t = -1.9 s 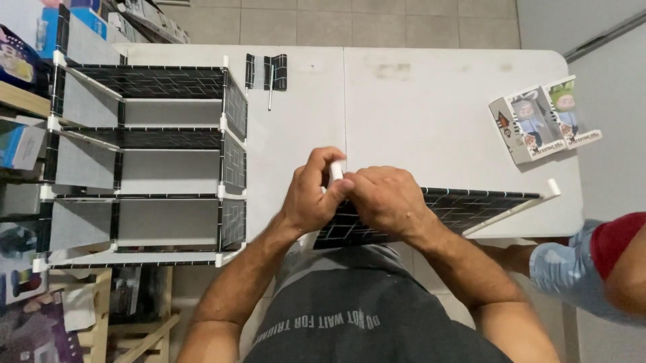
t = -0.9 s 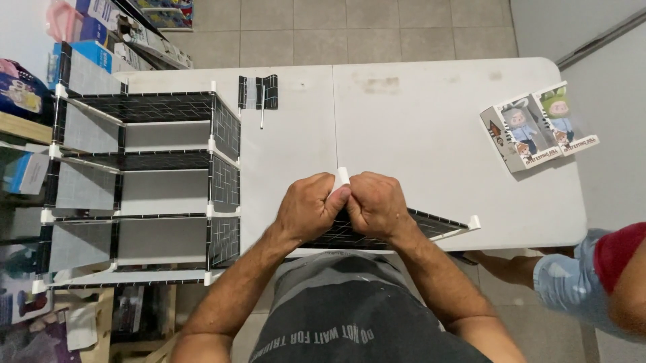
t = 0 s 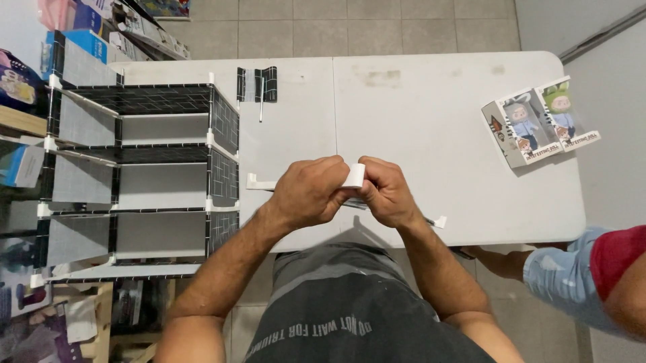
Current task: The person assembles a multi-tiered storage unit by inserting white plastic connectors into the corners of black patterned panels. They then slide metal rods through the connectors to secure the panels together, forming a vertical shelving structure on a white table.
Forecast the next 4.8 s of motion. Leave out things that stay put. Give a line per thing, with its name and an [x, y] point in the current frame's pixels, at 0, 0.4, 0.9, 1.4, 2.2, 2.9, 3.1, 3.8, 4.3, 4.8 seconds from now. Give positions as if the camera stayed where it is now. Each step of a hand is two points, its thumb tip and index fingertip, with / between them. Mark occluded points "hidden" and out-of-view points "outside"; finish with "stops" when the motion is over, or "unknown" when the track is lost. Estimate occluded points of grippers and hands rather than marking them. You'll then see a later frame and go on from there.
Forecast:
black patterned fabric panel: [355, 203] [348, 184] [317, 203] [304, 245] [323, 212] [366, 190] [392, 201] [414, 209] [378, 196] [334, 184]
white plastic connector bar: [303, 182] [297, 162] [372, 172] [365, 230] [356, 178] [326, 152] [323, 159] [315, 180] [333, 159] [334, 136]
white plastic connector bar: [429, 220] [358, 196] [226, 219] [237, 229] [267, 233] [442, 214] [491, 215] [536, 220] [470, 233] [335, 233]
left hand: [361, 193]/[337, 187] [344, 176]/[340, 159] [331, 182]/[339, 167] [359, 240]/[347, 235] [333, 182]/[318, 183] [333, 167]/[313, 138] [341, 159]/[322, 156] [330, 156]/[327, 165] [320, 175]/[320, 174] [259, 149]/[279, 133]
right hand: [359, 184]/[361, 193] [361, 168]/[358, 158] [388, 190]/[402, 143] [355, 242]/[350, 229] [366, 214]/[369, 167] [356, 155]/[371, 157] [348, 166]/[367, 163] [351, 168]/[372, 170] [382, 146]/[395, 152] [410, 138]/[391, 122]

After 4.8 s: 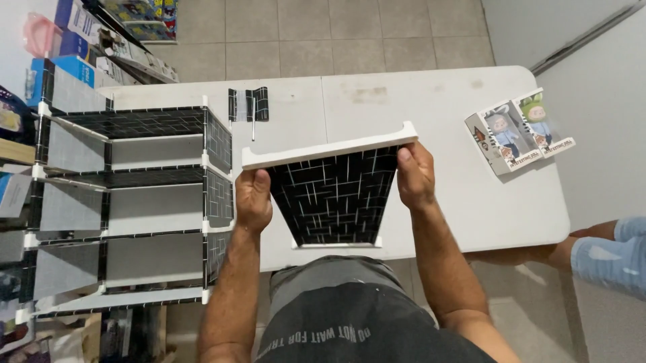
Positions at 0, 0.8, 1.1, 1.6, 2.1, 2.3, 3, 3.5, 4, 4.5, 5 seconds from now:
black patterned fabric panel: [333, 197] [336, 196] [276, 197] [287, 243] [288, 238] [311, 239] [337, 196] [300, 218] [309, 224] [302, 221] [301, 224]
white plastic connector bar: [331, 150] [340, 134] [372, 184] [389, 273] [390, 259] [379, 224] [383, 231] [384, 242] [391, 231] [391, 238] [392, 239]
white plastic connector bar: [336, 245] [326, 253] [234, 195] [239, 226] [240, 225] [250, 232] [276, 170] [253, 208] [233, 210] [224, 198] [217, 213]
left hand: [258, 166]/[277, 149] [265, 152]/[284, 155] [363, 190]/[345, 189] [372, 275]/[364, 273] [379, 267]/[365, 259] [351, 212]/[332, 219] [360, 219]/[359, 219] [363, 218]/[359, 215] [371, 199]/[358, 203] [370, 198]/[370, 199] [376, 201]/[360, 209]
right hand: [404, 149]/[384, 134] [415, 136]/[400, 136] [367, 203]/[379, 161] [371, 272]/[379, 264] [371, 270]/[382, 252] [385, 247]/[392, 246] [379, 244]/[399, 229] [368, 218]/[351, 207] [368, 200]/[367, 185] [374, 212]/[371, 190] [370, 206]/[371, 185]

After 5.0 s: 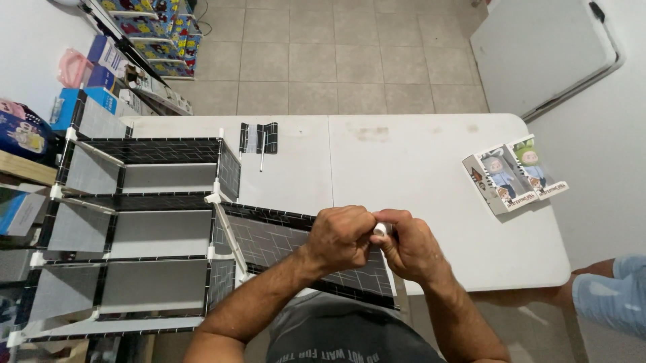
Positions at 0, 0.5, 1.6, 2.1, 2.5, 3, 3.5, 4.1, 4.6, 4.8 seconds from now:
black patterned fabric panel: [308, 252] [312, 245] [395, 240] [425, 264] [418, 275] [354, 303] [299, 324] [310, 327] [329, 259] [360, 213]
white plastic connector bar: [396, 270] [405, 264] [374, 212] [355, 237] [335, 257] [315, 269] [327, 236] [297, 258] [271, 229] [282, 247]
white plastic connector bar: [229, 237] [242, 231] [443, 257] [502, 283] [509, 293] [517, 286] [440, 297] [473, 292] [433, 267] [387, 261]
left hand: [381, 232]/[366, 239] [387, 221]/[369, 224] [372, 198]/[357, 196] [365, 190]/[356, 201] [362, 197]/[352, 211] [376, 219]/[366, 205] [374, 220]/[375, 190] [369, 197]/[367, 184] [304, 187]/[302, 169] [288, 224]/[278, 208]
right hand: [375, 237]/[376, 217] [380, 228]/[383, 193] [372, 201]/[369, 206] [368, 197]/[369, 206] [365, 207]/[369, 216] [370, 218]/[376, 226] [364, 213]/[378, 220] [364, 193]/[371, 209] [393, 174]/[391, 176] [429, 161]/[423, 166]

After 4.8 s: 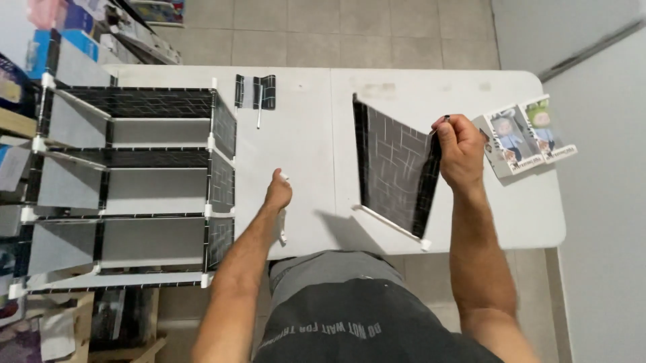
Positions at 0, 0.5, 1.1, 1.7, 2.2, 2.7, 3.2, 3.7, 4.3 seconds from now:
black patterned fabric panel: [396, 169] [384, 135] [339, 157] [384, 173] [321, 207] stops
white plastic connector bar: [391, 226] [287, 158] [301, 126] [47, 86] [45, 136] [293, 156] [311, 193] [299, 195] [309, 176]
long metal rod: hidden hidden hidden [209, 64] [135, 22] [390, 180] [411, 195] [408, 175] [408, 181]
long metal rod: hidden hidden hidden [212, 171] [219, 143] [285, 193] [344, 238] [365, 252] [331, 204]
left hand: [288, 187]/[278, 170] [286, 141]/[292, 145] [305, 136]/[302, 135] [79, 84]/[73, 94] [48, 110]/[62, 117] [278, 146]/[265, 83] [351, 159]/[343, 162] [337, 129]/[334, 140] [342, 143]/[334, 145]
right hand: [442, 121]/[435, 126] [491, 156]/[482, 151] [388, 160]/[396, 160] [420, 179]/[424, 184] [393, 142]/[409, 121] [315, 171]/[324, 173] [341, 168]/[352, 187] [331, 148]/[343, 160] [331, 159]/[346, 168]

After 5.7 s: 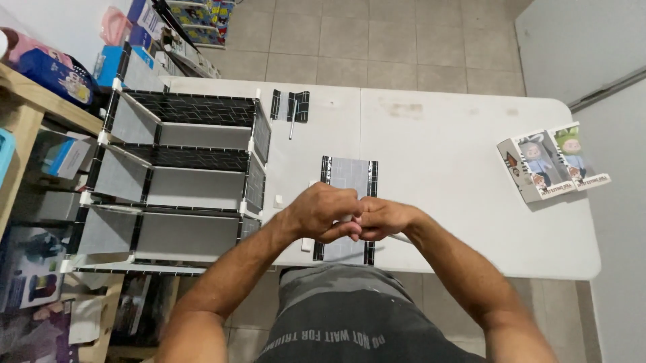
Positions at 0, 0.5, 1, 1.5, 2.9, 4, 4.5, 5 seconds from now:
white plastic connector bar: [318, 212] [234, 230] [211, 216] [293, 177] [386, 210] [364, 251] [335, 273] [328, 244]
long metal rod: [394, 235] [425, 216] [346, 187] stops
long metal rod: hidden [315, 239] [303, 186] [375, 210] [454, 208] [469, 195] [402, 173] [352, 178]
left hand: [362, 229]/[356, 217] [213, 171]/[229, 174] [157, 171]/[175, 170] [297, 131]/[283, 123] [403, 201]/[392, 209] [360, 198]/[365, 206] [331, 229]/[328, 233] [328, 211]/[321, 213]
right hand: [352, 217]/[363, 234] [382, 206]/[388, 206] [351, 248]/[349, 230] [340, 213]/[339, 205] [394, 215]/[401, 228] [393, 215]/[397, 213] [371, 216]/[373, 213] [354, 231]/[350, 229]

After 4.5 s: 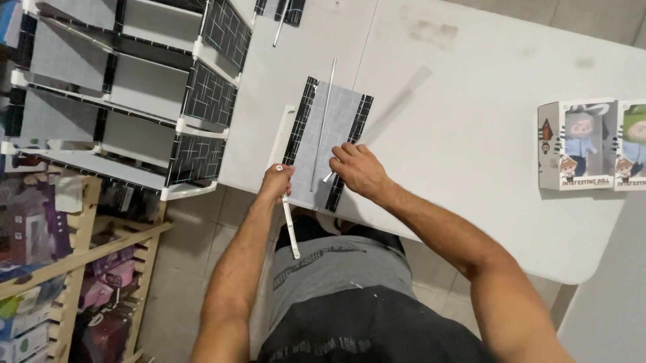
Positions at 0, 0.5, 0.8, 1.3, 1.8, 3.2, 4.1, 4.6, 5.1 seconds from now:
black patterned fabric panel: [327, 144] [327, 144] [327, 144] [327, 144] [327, 144] [327, 144] [327, 144] [337, 146] [392, 147]
white plastic connector bar: [288, 214] [294, 181] [295, 171] [287, 171] [286, 169] [364, 146] [280, 110] [281, 125] [281, 125]
long metal rod: [323, 125] [323, 125] [323, 125] [352, 71] [408, 63] [470, 88] stops
long metal rod: [371, 126] [327, 120] [329, 123] [355, 71] [411, 64] [473, 91] stops
left hand: [293, 168]/[291, 171] [301, 146]/[294, 146] [309, 141]/[308, 138] [305, 143]/[307, 139] [305, 143]/[308, 137] [279, 144]/[270, 141] [279, 127]/[274, 114] unknown
right hand: [332, 167]/[337, 164] [319, 176]/[316, 172] [314, 152]/[327, 150] [355, 99]/[362, 95] [411, 85]/[413, 84] [355, 169]/[354, 172] [328, 167]/[333, 162] [359, 167]/[367, 162] [422, 169]/[427, 162]

